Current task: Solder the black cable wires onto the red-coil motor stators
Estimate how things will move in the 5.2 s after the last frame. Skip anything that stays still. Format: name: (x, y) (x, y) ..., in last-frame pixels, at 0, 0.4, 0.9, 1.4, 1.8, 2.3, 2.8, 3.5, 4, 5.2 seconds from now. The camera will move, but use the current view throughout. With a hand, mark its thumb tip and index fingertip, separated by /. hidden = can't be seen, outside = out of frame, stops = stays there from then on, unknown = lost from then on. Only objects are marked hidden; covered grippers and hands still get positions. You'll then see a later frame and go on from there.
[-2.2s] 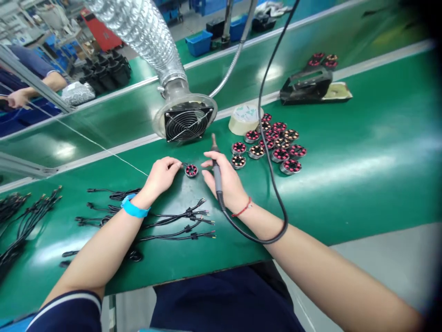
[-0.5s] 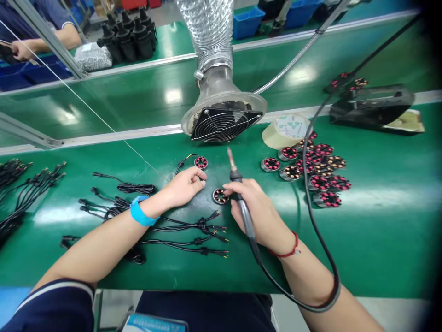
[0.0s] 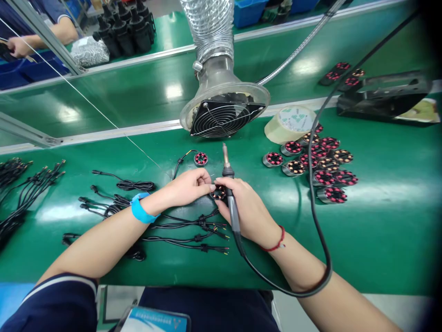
soldering iron: (232, 203) (238, 202) (245, 200) (242, 199) (243, 198) (251, 194) (254, 194) (262, 191) (264, 193) (244, 198)
copper-coil motor stator: (219, 192) (223, 190) (225, 189) (225, 189) (225, 188) (229, 186) stops
thin silver solder wire: (140, 149) (140, 149) (154, 141) (152, 166) stops
left hand: (214, 187)/(209, 189) (204, 175)/(203, 177) (202, 171)/(198, 176) (218, 184)/(210, 189) (221, 191)/(213, 197) (204, 220)/(203, 215) (205, 229)/(207, 230) (210, 188)/(211, 188) (217, 185)/(215, 187) (206, 188)/(207, 191)
right hand: (219, 199)/(213, 183) (224, 198)/(219, 181) (226, 197)/(225, 179) (222, 198)/(224, 180) (221, 197)/(225, 177) (233, 193)/(231, 170) (236, 190)/(236, 169) (237, 186)/(245, 167) (232, 189)/(241, 169) (228, 191)/(227, 171)

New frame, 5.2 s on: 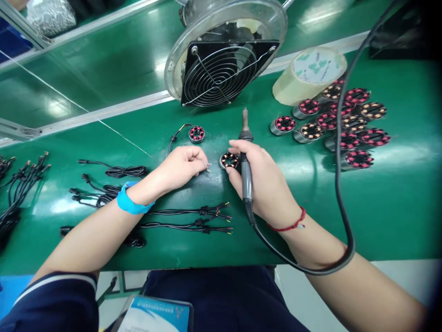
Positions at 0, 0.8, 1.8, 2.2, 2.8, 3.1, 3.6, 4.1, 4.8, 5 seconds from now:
soldering iron: (247, 173) (297, 180) (281, 174) (250, 174) (245, 172) (287, 171) (292, 175) (277, 175) (236, 170) (237, 168)
copper-coil motor stator: (229, 160) (223, 163) (223, 163) (219, 164) (218, 166) (221, 164) (221, 164) (221, 164) (219, 164) (220, 167)
right hand: (228, 168)/(225, 144) (249, 170)/(253, 164) (239, 167)/(240, 150) (225, 164)/(218, 147) (224, 162)/(216, 143) (246, 162)/(244, 148) (252, 168)/(246, 165) (238, 166)/(238, 146) (217, 165)/(209, 147) (220, 163)/(210, 146)

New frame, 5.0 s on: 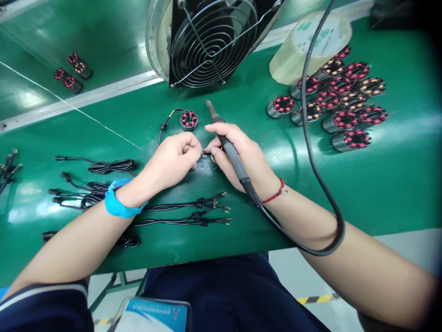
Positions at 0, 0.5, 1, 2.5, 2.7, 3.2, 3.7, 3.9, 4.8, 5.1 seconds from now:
soldering iron: (233, 156) (235, 156) (242, 155) (314, 164) (312, 164) (296, 160) (243, 161) (234, 163) (252, 155) (256, 157)
copper-coil motor stator: (215, 156) (222, 154) (226, 155) (225, 153) (225, 153) (225, 153) (223, 154) (220, 156) (227, 151) (224, 151)
black two-branch cable: (114, 167) (111, 166) (112, 167) (123, 165) (123, 165) (123, 165) (119, 166) (117, 167) stops
thin silver solder wire: (120, 136) (118, 134) (130, 122) (142, 133) (142, 134) (141, 133) (137, 132) (136, 132) (138, 124) (140, 121)
left hand: (195, 153)/(199, 157) (198, 150)/(197, 153) (200, 156)/(203, 162) (197, 156)/(199, 162) (197, 156)/(199, 162) (196, 154)/(198, 161) (196, 154)/(198, 160) (196, 153)/(198, 160) (206, 152)/(206, 155) (205, 153)/(208, 160)
right hand: (214, 151)/(203, 132) (214, 157)/(208, 132) (215, 156)/(213, 128) (263, 152)/(253, 160) (264, 152)/(254, 161) (244, 153)/(243, 134) (216, 156)/(209, 137) (215, 154)/(203, 138) (217, 152)/(217, 127) (218, 151)/(216, 128)

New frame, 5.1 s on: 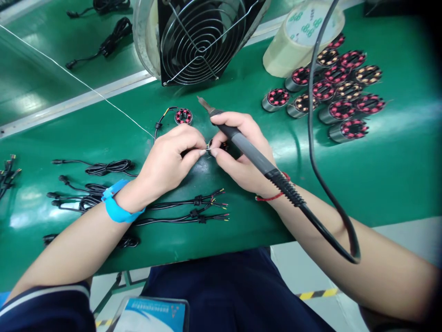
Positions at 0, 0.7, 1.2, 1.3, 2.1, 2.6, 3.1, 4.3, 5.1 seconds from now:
soldering iron: (250, 151) (241, 160) (290, 145) (302, 138) (310, 151) (313, 151) (283, 159) (232, 155) (224, 158)
copper-coil motor stator: (220, 148) (214, 148) (219, 146) (219, 146) (219, 146) (219, 146) (218, 146) (216, 148) (210, 147)
black two-branch cable: (110, 168) (111, 168) (114, 167) (115, 167) (119, 166) (119, 166) (118, 167) (110, 168) (111, 167)
thin silver solder wire: (133, 121) (130, 126) (133, 127) (135, 128) (141, 132) (141, 132) (139, 131) (120, 138) (119, 137)
left hand: (200, 150)/(203, 157) (194, 153)/(199, 158) (197, 156)/(201, 161) (198, 156)/(201, 161) (200, 154)/(200, 160) (198, 153)/(201, 159) (199, 152)/(202, 157) (195, 144)/(191, 152) (200, 145)/(200, 155)
right hand: (213, 148)/(209, 124) (212, 151)/(203, 135) (240, 135)/(236, 116) (251, 133)/(249, 118) (270, 143)/(252, 152) (271, 141)/(256, 147) (234, 139)/(227, 115) (215, 156)/(205, 131) (212, 152)/(199, 138)

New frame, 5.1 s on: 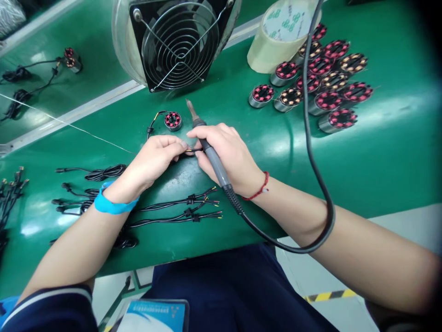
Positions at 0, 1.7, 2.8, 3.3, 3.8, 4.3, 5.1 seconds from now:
soldering iron: (213, 158) (252, 139) (260, 140) (255, 158) (240, 163) (272, 125) (261, 142)
copper-coil motor stator: (200, 148) hidden outside stops
black two-branch cable: (107, 172) (133, 119) (34, 59) stops
black two-branch cable: (155, 207) (155, 207) (155, 207) (155, 207) (117, 212) (113, 176) (107, 182)
thin silver solder wire: (112, 145) hidden (37, 151) (80, 144) outside outside outside
left hand: (189, 147)/(190, 156) (130, 45)/(114, 32) (139, 158)/(139, 169) (218, 159)/(209, 182) (100, 224)/(112, 203) (98, 186)/(100, 175) (82, 183)/(84, 186)
right hand: (201, 152)/(188, 140) (226, 133)/(220, 117) (225, 124)/(217, 107) (225, 152)/(211, 136) (214, 160)/(206, 142) (240, 123)/(240, 100) (233, 132)/(227, 113)

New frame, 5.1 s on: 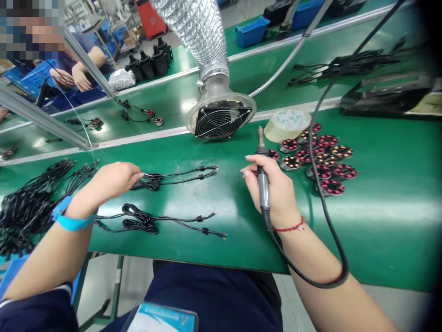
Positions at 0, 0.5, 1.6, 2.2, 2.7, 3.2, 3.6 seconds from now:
soldering iron: (263, 183) (292, 165) (233, 186) (229, 188) (231, 186) (238, 186) (223, 180)
red-coil motor stator: (273, 155) (271, 154) (222, 182) (219, 183) (222, 179) (210, 177) (212, 173)
thin silver solder wire: (90, 146) (156, 150) (156, 152) (157, 153) (158, 155) stops
left hand: (142, 175)/(138, 178) (201, 177)/(202, 175) (214, 184)/(210, 181) (211, 176)/(209, 178) (211, 178)/(208, 181) (206, 169)/(204, 170) (203, 169)/(203, 169)
right hand: (246, 172)/(244, 160) (277, 161)/(270, 149) (217, 188)/(220, 168) (219, 187)/(215, 173) (217, 183)/(217, 169) (224, 181)/(224, 166) (209, 183)/(215, 162)

